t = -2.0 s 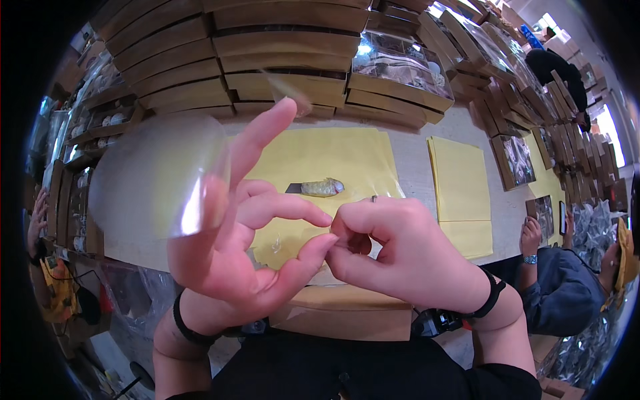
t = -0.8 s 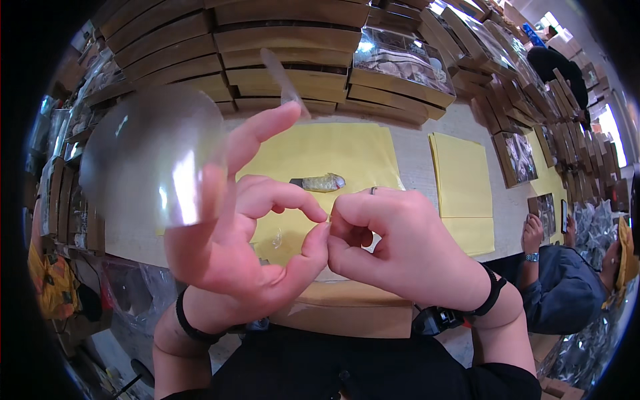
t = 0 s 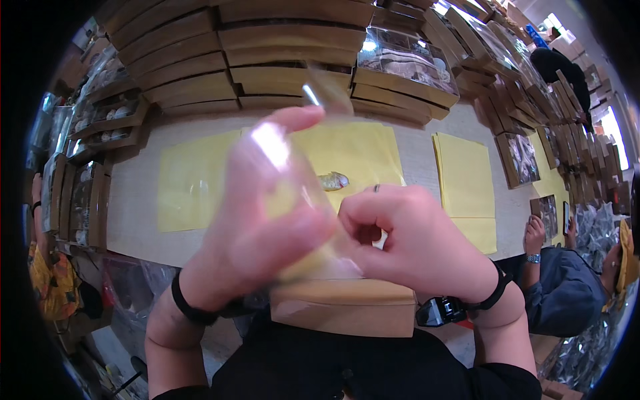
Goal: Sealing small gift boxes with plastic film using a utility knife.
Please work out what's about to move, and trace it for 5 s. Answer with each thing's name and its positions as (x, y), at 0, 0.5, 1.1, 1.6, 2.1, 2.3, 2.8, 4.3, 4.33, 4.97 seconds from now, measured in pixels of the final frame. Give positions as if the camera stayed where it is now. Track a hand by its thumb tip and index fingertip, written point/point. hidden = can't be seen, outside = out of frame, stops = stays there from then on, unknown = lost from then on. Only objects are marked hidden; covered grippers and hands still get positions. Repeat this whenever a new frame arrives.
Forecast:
clear round sticker: (300, 215) (201, 103) (199, 94) (189, 167) (213, 89) (209, 100) (235, 76) (193, 198) (194, 197) (208, 141)
clear round sticker: (326, 92) (281, 85) (315, 86) (329, 95) (276, 89) (288, 93) (329, 105) (213, 190) (214, 190) hidden
left hand: (288, 200)/(296, 98) (300, 225)/(227, 109) (300, 223)/(220, 106) (303, 215)/(288, 139) (294, 200)/(218, 93) (305, 211)/(229, 101) (316, 209)/(239, 100) (259, 246)/(196, 204) (260, 245)/(198, 202) (248, 244)/(206, 159)
right hand: (346, 249)/(359, 246) (342, 241)/(356, 239) (340, 244)/(355, 239) (339, 242)/(354, 237) (351, 222)/(356, 222) (345, 226)/(351, 226) (341, 232)/(351, 229) (305, 226)/(298, 218) (307, 228)/(298, 219) (417, 325)/(384, 281)

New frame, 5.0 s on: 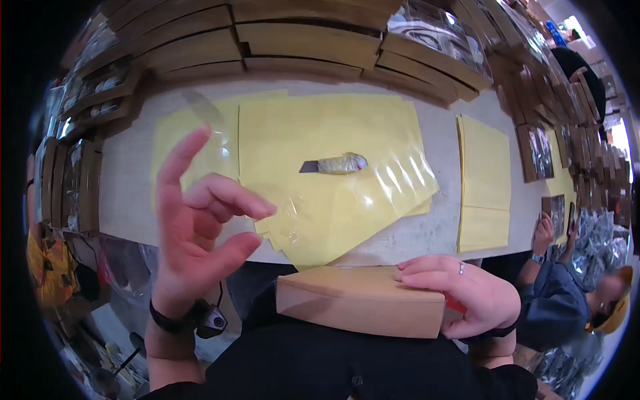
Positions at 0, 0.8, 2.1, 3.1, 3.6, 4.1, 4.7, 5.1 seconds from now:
brown gift box with clear lid: (360, 300) (359, 304) (366, 288) (372, 266) (367, 239) (379, 223) (375, 217) (372, 213)
clear round sticker: (202, 108) hidden (285, 353) hidden hidden hidden hidden hidden
left hand: (251, 234)/(200, 130) (324, 296)/(336, 158) (322, 314)/(340, 318) (340, 291)/(357, 246) (329, 271)/(347, 231) (319, 248)/(327, 207) (316, 235)/(299, 201) (325, 246)/(315, 221)
right hand: (432, 323)/(406, 278) (398, 331)/(403, 276) (402, 315)/(408, 261) (398, 286)/(408, 245) (384, 259)/(385, 224) (381, 247)/(381, 220) unknown

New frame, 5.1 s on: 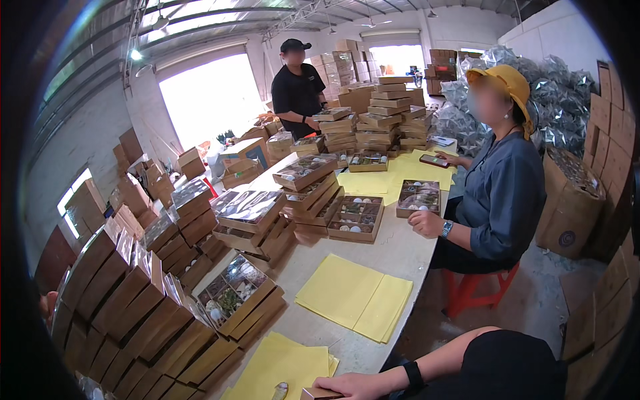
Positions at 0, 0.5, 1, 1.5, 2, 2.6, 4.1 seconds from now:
brown gift box with clear lid: (318, 394) (316, 393) (287, 385) outside outside outside outside
right hand: outside/(319, 395) outside/(318, 394) (314, 386)/(292, 375) outside/(293, 392) outside/(323, 382) outside/(344, 384) outside/(341, 387)

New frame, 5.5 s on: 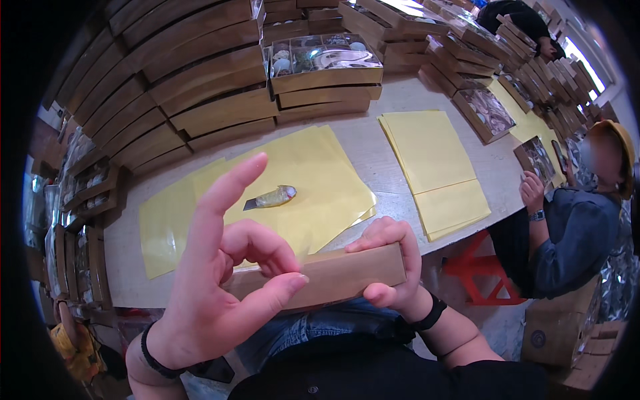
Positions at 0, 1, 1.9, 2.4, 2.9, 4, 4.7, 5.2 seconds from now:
brown gift box with clear lid: (330, 277) (335, 276) (326, 281) (328, 278) (336, 278) (303, 307) (290, 311) (290, 311)
utility knife with taped handle: (271, 198) (271, 198) (271, 198) (271, 198) (271, 198) (271, 198) (206, 214) (185, 244)
left hand: (285, 284)/(250, 161) (321, 292)/(312, 198) (299, 339)/(295, 259) (293, 314)/(320, 284) (307, 314)/(321, 264) (282, 327)/(295, 301) (171, 271)/(160, 258) (171, 266)/(161, 253)
right hand: (356, 302)/(368, 245) (355, 305)/(364, 246) (353, 311)/(359, 249) (357, 310)/(365, 248) (356, 306)/(365, 248) (325, 225)/(317, 208) (214, 217)/(205, 206) (190, 245)/(181, 236)

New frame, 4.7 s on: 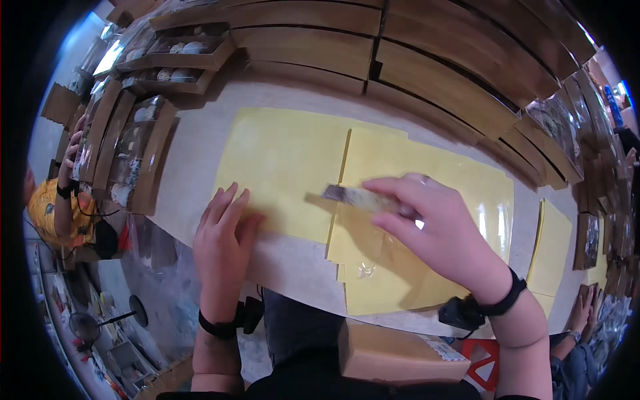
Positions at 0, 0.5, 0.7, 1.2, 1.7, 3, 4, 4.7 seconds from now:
brown gift box with clear lid: (402, 355) (402, 355) (402, 355) (402, 355) (402, 355) hidden (409, 334) (403, 325)
utility knife with taped handle: (368, 201) (296, 201) (297, 201) (298, 203) (295, 207) (474, 222) stops
left hand: (252, 218)/(244, 195) (256, 212)/(252, 193) (256, 212)/(260, 191) (236, 218)/(248, 191) (229, 214)/(242, 183) (275, 265)/(273, 252) (391, 324)/(410, 309) (398, 351)/(409, 348)
right hand: (386, 220)/(375, 193) (307, 212)/(295, 189) (309, 214)/(300, 190) (308, 216)/(300, 193) (306, 220)/(298, 193) (417, 369)/(420, 336) (402, 359)/(432, 325) (399, 348)/(430, 318)

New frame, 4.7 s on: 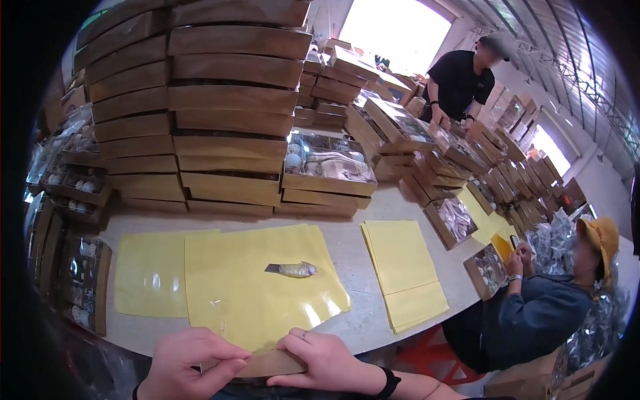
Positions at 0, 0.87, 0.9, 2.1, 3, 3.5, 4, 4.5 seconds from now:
brown gift box with clear lid: (268, 364) (253, 383) (252, 389) (263, 388) (278, 397) (358, 148) (330, 151) (332, 149)
left hand: (234, 364)/(239, 359) (249, 387)/(240, 372) (250, 393)/(239, 377) (249, 384)/(231, 346) (243, 375)/(246, 365) (231, 374)/(226, 357) (237, 376)/(232, 358) (235, 372)/(233, 358)
right hand: (272, 381)/(284, 350) outside/(275, 378) outside/(273, 380) outside/(281, 377) outside/(304, 367) (408, 159)/(397, 162) (365, 147)/(359, 155) (382, 151)/(361, 163)

